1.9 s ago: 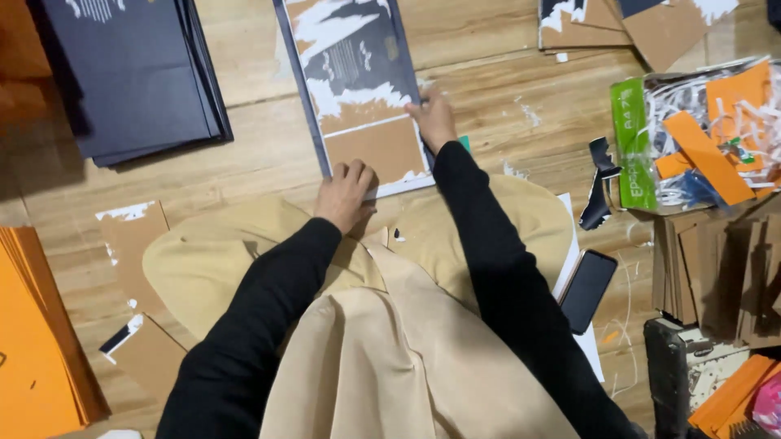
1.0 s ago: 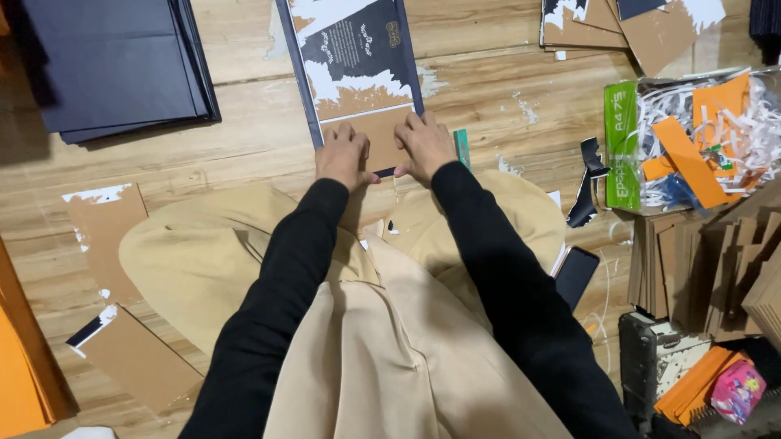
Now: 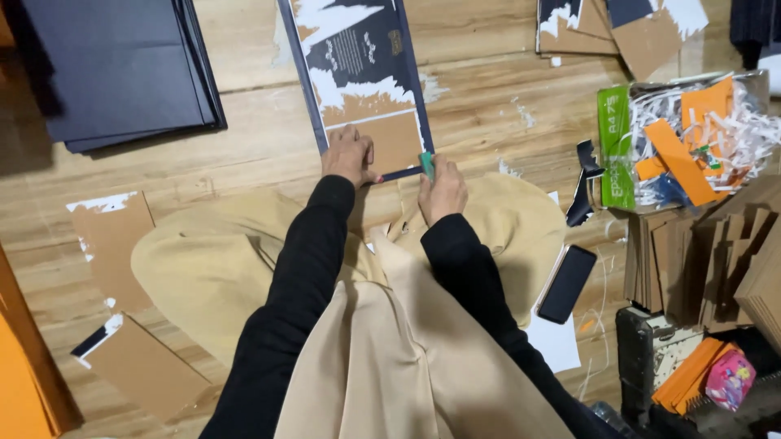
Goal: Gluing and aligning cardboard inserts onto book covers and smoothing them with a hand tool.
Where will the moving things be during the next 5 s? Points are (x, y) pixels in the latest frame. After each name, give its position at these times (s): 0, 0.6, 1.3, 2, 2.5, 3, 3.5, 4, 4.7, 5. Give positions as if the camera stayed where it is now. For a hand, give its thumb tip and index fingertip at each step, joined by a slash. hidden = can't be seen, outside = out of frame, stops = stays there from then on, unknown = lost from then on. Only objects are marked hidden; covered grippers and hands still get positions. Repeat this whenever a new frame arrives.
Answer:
navy book cover with cardboard inserts: (350, 55) (349, 53) (353, 56) (357, 50) (349, 40) (352, 53) (377, 79) stops
small green lighter-shaped smoothing tool: (428, 168) (423, 178) hidden hidden (469, 154) (466, 162) stops
left hand: (379, 178)/(366, 163) (376, 173)/(365, 161) (368, 165)/(363, 158) (384, 135)/(369, 147) (373, 167)/(355, 151) (359, 165)/(349, 147) (320, 176)/(308, 172) (337, 186)/(331, 183) stops
right hand: (423, 178)/(433, 162) (418, 188)/(428, 173) (350, 210)/(345, 184) (375, 195)/(372, 186) (451, 161)/(498, 149) (406, 166)/(413, 160) (387, 199)/(387, 198) (361, 212)/(365, 209) stops

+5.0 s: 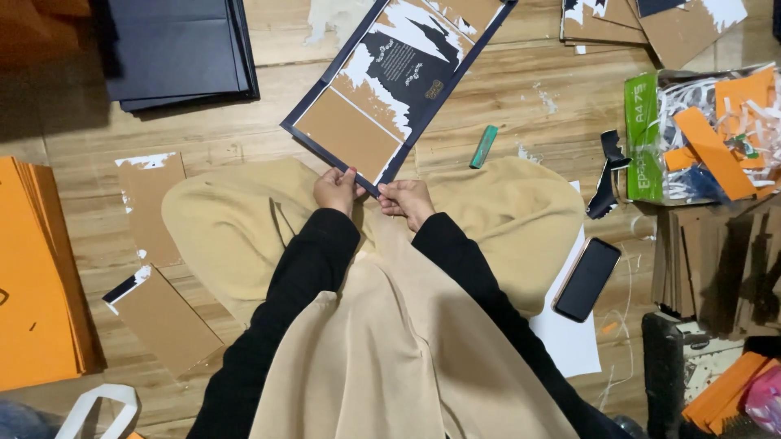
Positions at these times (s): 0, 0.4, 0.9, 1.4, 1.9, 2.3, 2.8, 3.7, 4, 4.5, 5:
small green lighter-shaped smoothing tool: (483, 146) (483, 146) (483, 146) (483, 146) (483, 146) (483, 146) (483, 146) (483, 146) (483, 146) (409, 149) (379, 164)
left hand: (354, 167)/(353, 168) (347, 161)/(347, 160) (342, 153)/(349, 147) (346, 179)/(346, 159) (353, 179)/(349, 152) (359, 175)/(349, 163) (360, 174)/(352, 165) (364, 168)/(353, 161) stops
right hand: (379, 186)/(381, 191) (376, 186)/(382, 187) (363, 180)/(364, 168) (361, 177)/(360, 166) (359, 176)/(363, 164) (386, 174)/(379, 167) (371, 197)/(373, 162) (382, 183)/(386, 147) (376, 183)/(382, 147) (407, 156)/(409, 139) (380, 159)/(377, 148)

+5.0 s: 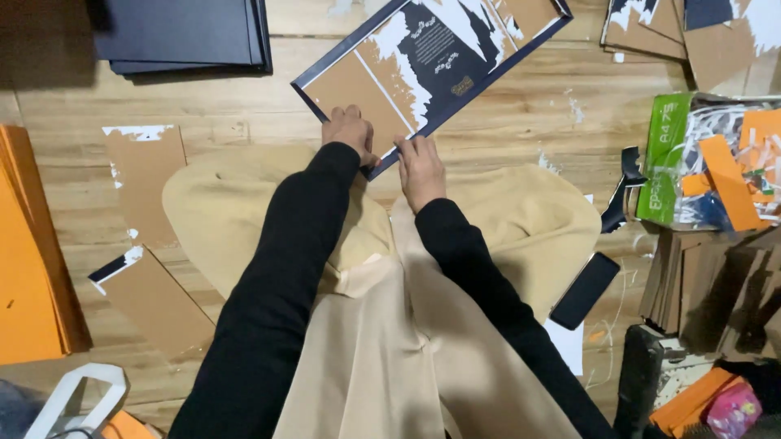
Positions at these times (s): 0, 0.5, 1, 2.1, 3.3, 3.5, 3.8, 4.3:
navy book cover with cardboard inserts: (431, 52) (433, 53) (433, 51) (425, 69) (424, 66) (423, 67) (419, 68) (415, 72)
small green lighter-shaped smoothing tool: (399, 162) (366, 174) (367, 178) (578, 48) (509, 109) (517, 105) (510, 102) (609, 171)
left hand: (375, 158)/(366, 153) (362, 158)/(361, 150) (360, 158)/(359, 149) (408, 152)/(419, 129) (417, 123)/(443, 99) (416, 124)/(441, 99) (416, 124)/(441, 98) (414, 131)/(436, 102)
right hand: (400, 155)/(397, 143) (370, 185)/(371, 173) (372, 192)/(366, 180) (560, 53)/(574, 39) (502, 116)/(508, 107) (508, 114)/(518, 104) (501, 114)/(509, 105) (566, 64)/(564, 73)

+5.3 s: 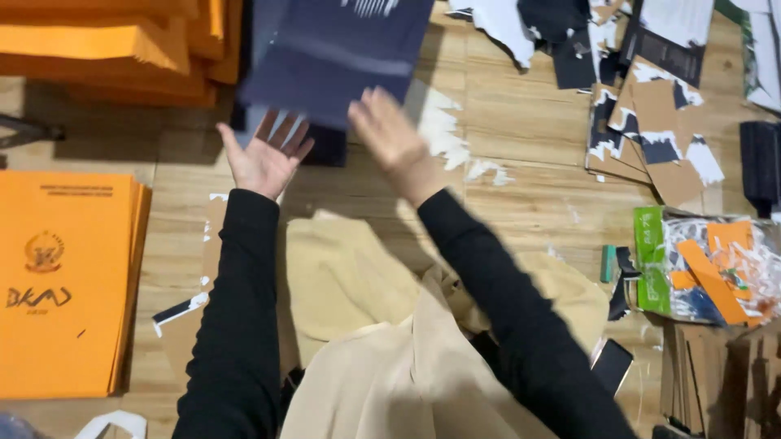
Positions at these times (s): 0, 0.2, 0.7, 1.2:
navy book cover with cardboard inserts: (342, 30) (317, 84) (352, 92) (408, 69)
left hand: (219, 122)/(275, 108) (258, 159)/(268, 164) (303, 142)/(303, 132) (323, 91)/(251, 19)
right hand: (371, 123)/(348, 109) (340, 203)/(329, 186) (412, 175)/(419, 143) (502, 95)/(481, 75)

